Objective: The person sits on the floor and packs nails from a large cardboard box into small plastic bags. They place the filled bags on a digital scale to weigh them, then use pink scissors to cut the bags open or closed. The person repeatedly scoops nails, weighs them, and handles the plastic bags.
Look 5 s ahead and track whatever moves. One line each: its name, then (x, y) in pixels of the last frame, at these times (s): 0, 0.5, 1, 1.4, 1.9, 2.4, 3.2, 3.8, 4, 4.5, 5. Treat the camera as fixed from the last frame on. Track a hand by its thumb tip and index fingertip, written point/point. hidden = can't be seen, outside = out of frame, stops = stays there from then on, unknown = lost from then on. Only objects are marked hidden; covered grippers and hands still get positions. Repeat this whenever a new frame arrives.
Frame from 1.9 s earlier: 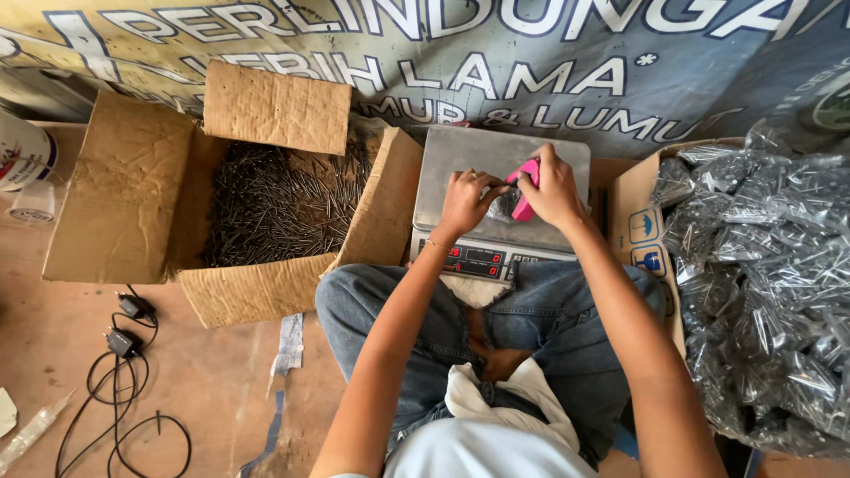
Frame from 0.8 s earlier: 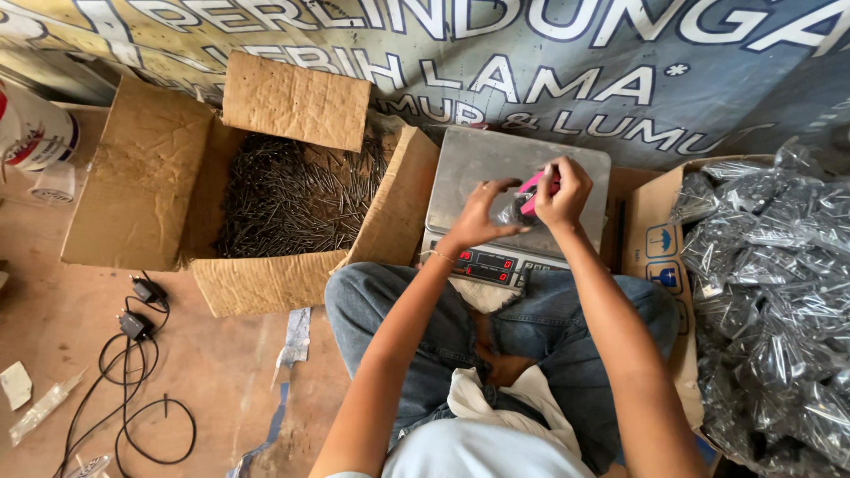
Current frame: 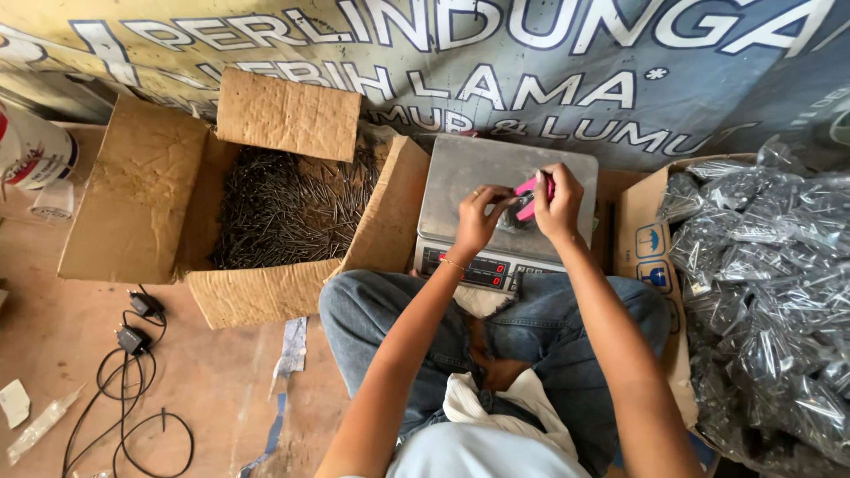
pink stapler: (533, 195) (575, 195) (565, 202) (565, 206) (575, 180) (562, 197) (552, 196) (555, 201) (553, 201) (552, 197) (511, 278)
clear plastic bag packed with nails: (514, 215) (525, 209) (523, 212) (535, 217) (532, 216) (536, 215) (530, 217) (529, 216) (527, 211) (529, 209) (517, 210)
left hand: (523, 201)/(520, 195) (514, 194)/(507, 194) (522, 189)/(516, 190) (550, 213)/(549, 199) (546, 208)/(546, 202) (551, 203)/(544, 199) (545, 204)/(539, 198) (541, 207)/(537, 202) (543, 235)/(537, 188) (554, 225)/(544, 196) (531, 212)/(509, 202)
right hand: (542, 173)/(540, 176) (552, 211)/(547, 194) (545, 206)/(547, 201) (553, 207)/(554, 202) (563, 172)/(574, 164) (554, 200)/(556, 182) (538, 191)/(548, 179) (552, 179)/(559, 187) (560, 178)/(560, 186) (561, 174)/(558, 184) (501, 234)/(506, 237)

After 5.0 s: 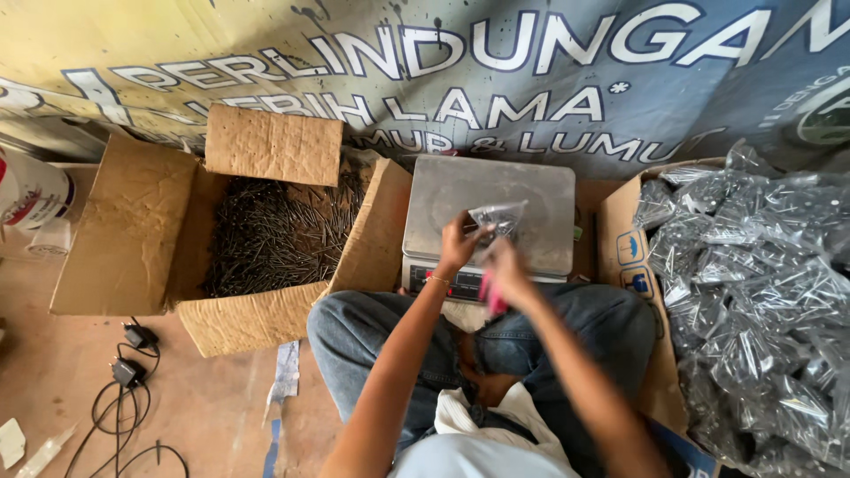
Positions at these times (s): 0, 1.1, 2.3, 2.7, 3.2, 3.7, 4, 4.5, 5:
pink stapler: (493, 292) (458, 323) stops
clear plastic bag packed with nails: (495, 226) (495, 208) outside outside outside outside outside outside hidden
left hand: (507, 227)/(487, 219) (470, 218)/(464, 215) outside outside outside outside outside outside (697, 298)/(715, 279)
right hand: (481, 250)/(487, 253) (526, 213)/(533, 218) outside outside outside outside outside outside (684, 302)/(703, 291)

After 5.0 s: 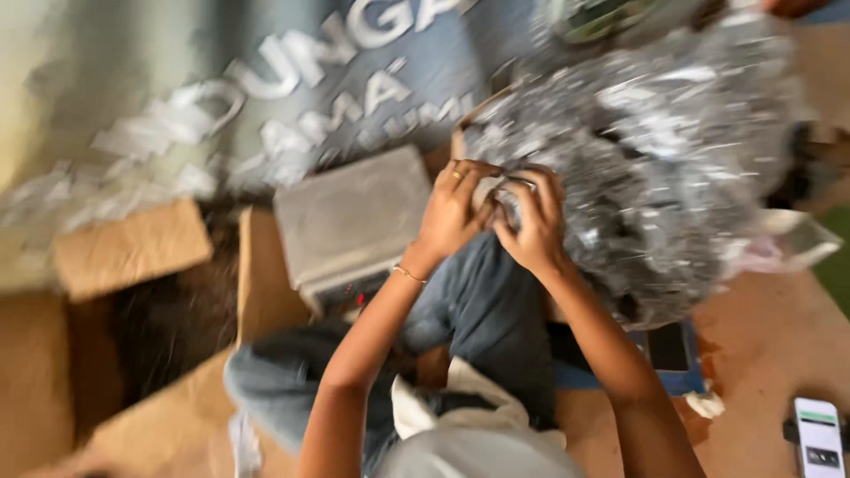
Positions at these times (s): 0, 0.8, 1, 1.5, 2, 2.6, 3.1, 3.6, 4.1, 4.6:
small clear plastic bag: hidden hidden hidden hidden (393, 304) (390, 292) (360, 257) (350, 258) (362, 250) (358, 250)
left hand: (499, 203)/(501, 182) (391, 305)/(387, 291) (388, 305)/(385, 292) (390, 295)/(391, 286) (381, 299)/(382, 293) (377, 279)/(379, 285) (360, 247)/(350, 243) (364, 258)/(324, 245) (356, 252)/(344, 244) (344, 234)/(346, 239)
right hand: (497, 211)/(501, 195) (387, 290)/(395, 293) (391, 292)/(394, 301) (400, 295)/(394, 287) (407, 301)/(404, 294) (390, 282)/(392, 266) (368, 248)/(373, 231) (364, 249)/(368, 239) (372, 232)/(374, 223) (358, 244)/(362, 237)

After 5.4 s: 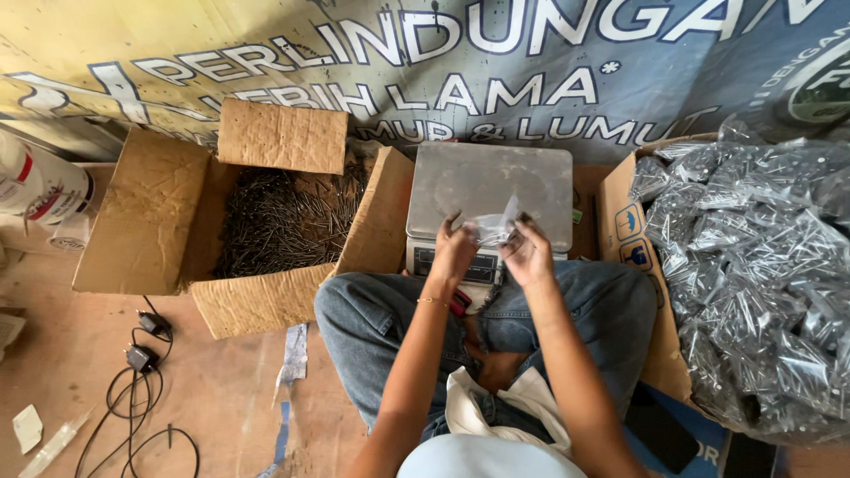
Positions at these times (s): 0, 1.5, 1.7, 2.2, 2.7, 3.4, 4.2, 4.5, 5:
small clear plastic bag: (491, 230) (402, 212) (340, 213) (231, 228) (243, 239) (273, 239) (290, 242) stops
left hand: (481, 223)/(466, 205) (397, 223)/(399, 200) (327, 224)/(325, 201) (227, 236)/(206, 220) (244, 247)/(225, 231) (273, 247)/(268, 231) (294, 245)/(284, 224) (292, 246)/(282, 226) (286, 252)/(277, 232)
right hand: (515, 220)/(519, 212) (418, 235)/(399, 204) (358, 222)/(338, 204) (242, 217)/(239, 202) (269, 294)/(254, 273) (314, 233)/(299, 229) (295, 237)/(281, 233) (284, 233)/(275, 229) (266, 223)/(272, 188)

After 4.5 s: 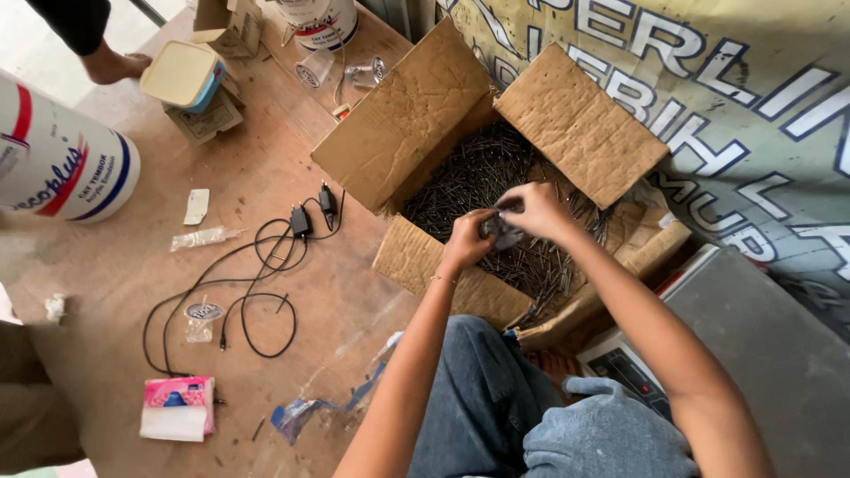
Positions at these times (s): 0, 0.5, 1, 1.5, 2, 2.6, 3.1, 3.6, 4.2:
left hand: (503, 240)/(508, 213) (493, 240)/(499, 214) (491, 247)/(501, 218) (504, 247)/(514, 219) (516, 252)/(522, 219) (511, 245)/(514, 217) (510, 244)/(514, 213) (504, 241)/(507, 214) (504, 233)/(508, 231)
right hand: (506, 224)/(501, 212) (488, 190)/(516, 157) (484, 210)/(495, 169) (526, 247)/(524, 233) (528, 241)/(522, 227) (514, 240)/(509, 227) (517, 236)/(511, 228) (525, 228)/(511, 211) (532, 287)/(510, 265)

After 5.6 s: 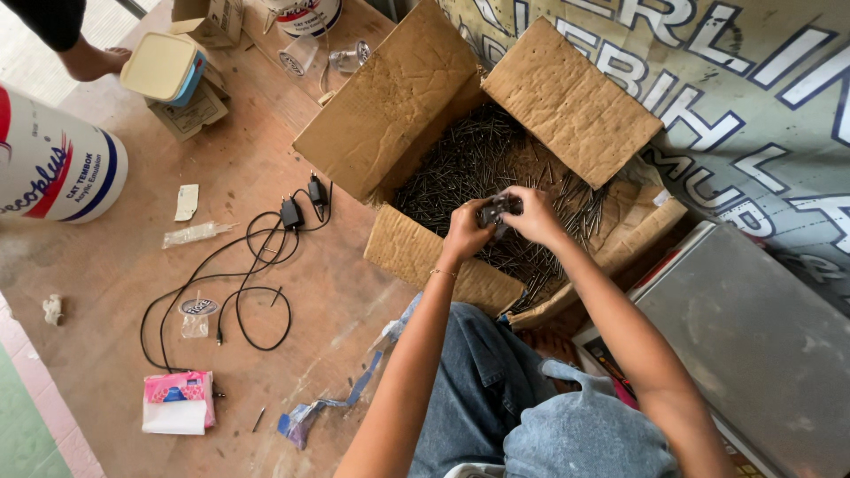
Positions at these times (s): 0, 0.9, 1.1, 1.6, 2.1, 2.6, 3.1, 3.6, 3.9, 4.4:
small clear plastic bag: (494, 216) (496, 216) (496, 221) (499, 219) (497, 219) (495, 219) (480, 225) (478, 233) (485, 232) (499, 226)
left hand: (498, 229)/(500, 201) (497, 228)/(503, 211) (498, 229)/(504, 207) (499, 233)/(507, 206) (505, 235)/(508, 202) (496, 230)/(497, 201) (486, 239)/(492, 215) (487, 244)/(493, 223) (492, 244)/(500, 218) (495, 242)/(506, 215)
right hand: (503, 226)/(497, 205) (519, 222)/(513, 194) (495, 248)/(498, 202) (524, 267)/(526, 257) (508, 219)/(501, 206) (496, 197)/(493, 179) (455, 175)/(433, 142) (447, 162)/(452, 145) (478, 190)/(478, 194) (521, 248)/(519, 236)

